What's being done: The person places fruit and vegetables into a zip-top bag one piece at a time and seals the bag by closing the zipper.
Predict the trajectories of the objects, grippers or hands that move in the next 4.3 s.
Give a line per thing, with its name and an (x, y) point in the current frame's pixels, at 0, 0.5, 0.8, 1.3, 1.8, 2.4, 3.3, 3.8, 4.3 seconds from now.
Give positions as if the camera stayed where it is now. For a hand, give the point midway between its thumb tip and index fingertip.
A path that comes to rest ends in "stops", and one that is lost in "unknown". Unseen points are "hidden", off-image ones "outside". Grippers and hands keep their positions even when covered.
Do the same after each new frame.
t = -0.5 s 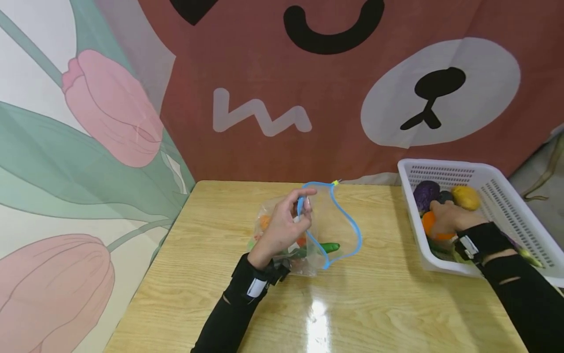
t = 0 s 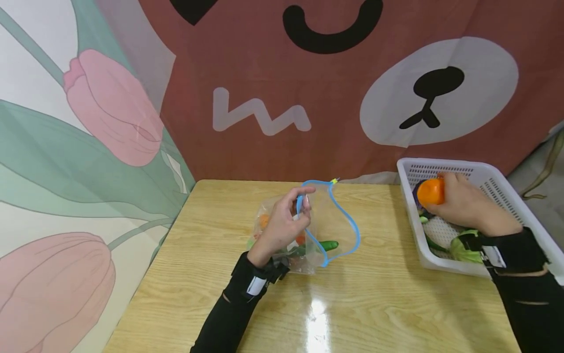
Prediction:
bright orange fruit: (433, 193) (382, 199) (346, 211) (327, 220) (321, 230) (291, 240) stops
right hand: (436, 193) (385, 199) (349, 215) (331, 226) (320, 226) (325, 222) (391, 178) (416, 185) (416, 200)

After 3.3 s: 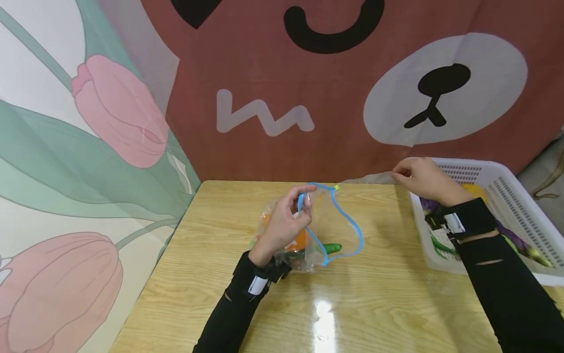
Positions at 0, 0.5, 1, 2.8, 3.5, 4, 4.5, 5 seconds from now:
plump purple eggplant: (429, 204) (429, 204) (418, 191) (420, 185) (415, 193) (415, 184) (421, 166) hidden
right hand: (395, 177) (422, 184) (422, 200) (425, 202) (420, 203) (430, 186) (450, 166) (419, 167)

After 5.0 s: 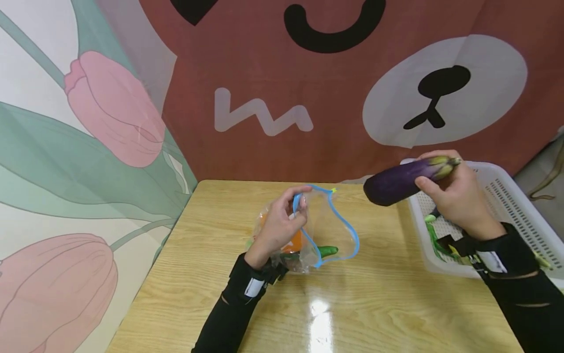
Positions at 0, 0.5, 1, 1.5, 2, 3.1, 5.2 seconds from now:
plump purple eggplant: (407, 180) (346, 209) (318, 221) hidden hidden hidden hidden
right hand: (421, 170) (358, 206) (323, 226) (313, 232) (311, 225) (436, 177) unknown

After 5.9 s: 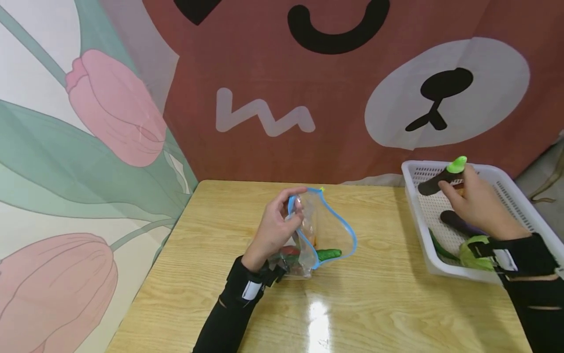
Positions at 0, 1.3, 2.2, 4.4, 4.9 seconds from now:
small dark eggplant with bright green stem: (441, 179) (320, 227) (312, 241) stops
long purple eggplant: (461, 225) (461, 225) (461, 225) (448, 217) (451, 218)
right hand: (448, 181) (323, 231) (327, 225) (458, 233) unknown

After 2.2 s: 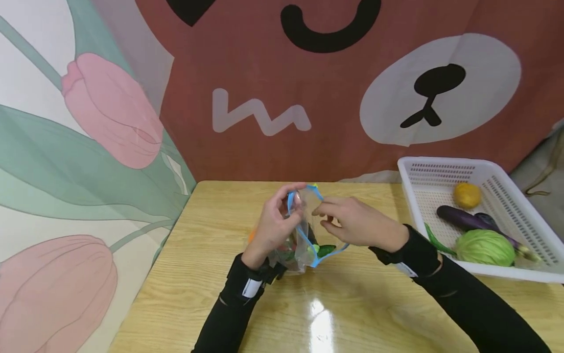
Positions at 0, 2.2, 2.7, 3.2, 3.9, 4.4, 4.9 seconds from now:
long purple eggplant: (482, 226) (442, 213) (445, 213) (448, 214) (441, 185) (434, 172) (401, 192)
right hand: (323, 222) (453, 228) unknown

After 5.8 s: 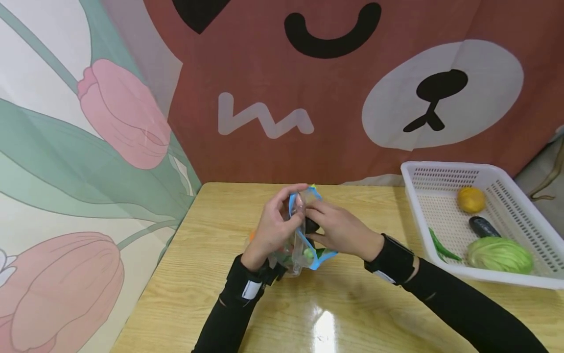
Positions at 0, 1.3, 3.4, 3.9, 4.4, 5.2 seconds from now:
long purple eggplant: (310, 225) (301, 235) stops
pair of green chili peppers: (441, 248) hidden hidden hidden hidden (404, 179)
left hand: (308, 199) (302, 196) stops
right hand: (307, 228) (343, 216) unknown

